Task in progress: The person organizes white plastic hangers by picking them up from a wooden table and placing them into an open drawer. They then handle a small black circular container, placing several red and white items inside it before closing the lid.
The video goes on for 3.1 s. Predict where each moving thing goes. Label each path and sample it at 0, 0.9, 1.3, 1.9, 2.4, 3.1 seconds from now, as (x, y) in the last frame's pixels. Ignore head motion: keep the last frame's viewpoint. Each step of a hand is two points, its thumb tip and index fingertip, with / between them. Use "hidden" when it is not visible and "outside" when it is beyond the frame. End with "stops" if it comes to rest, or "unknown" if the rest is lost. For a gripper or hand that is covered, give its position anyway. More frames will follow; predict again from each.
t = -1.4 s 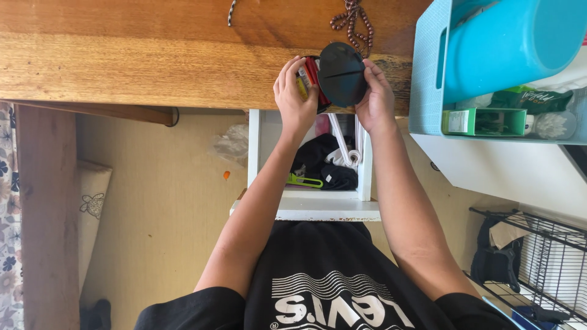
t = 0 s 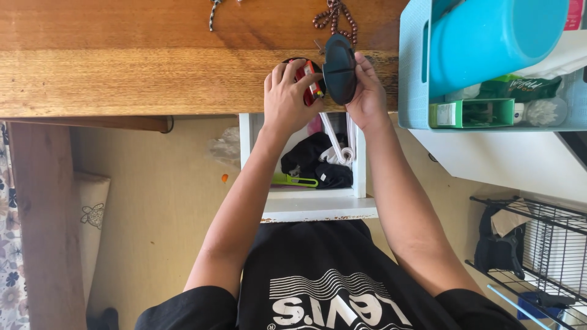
black round lid: (339, 70) (335, 70) (333, 67) (329, 70) (299, 83) (304, 108)
black round container: (304, 81) (304, 81) (304, 81) (304, 81) (298, 90) (304, 113)
left hand: (317, 102)/(318, 75) (303, 95)/(295, 81) (299, 92)/(293, 73) (294, 91)/(278, 71) (271, 96)/(266, 82) (283, 122)/(277, 103)
right hand: (361, 66)/(358, 54) (359, 64)/(355, 53) (359, 65)/(355, 53) (356, 65)/(352, 54) (325, 70)/(327, 64) (329, 100)/(329, 100)

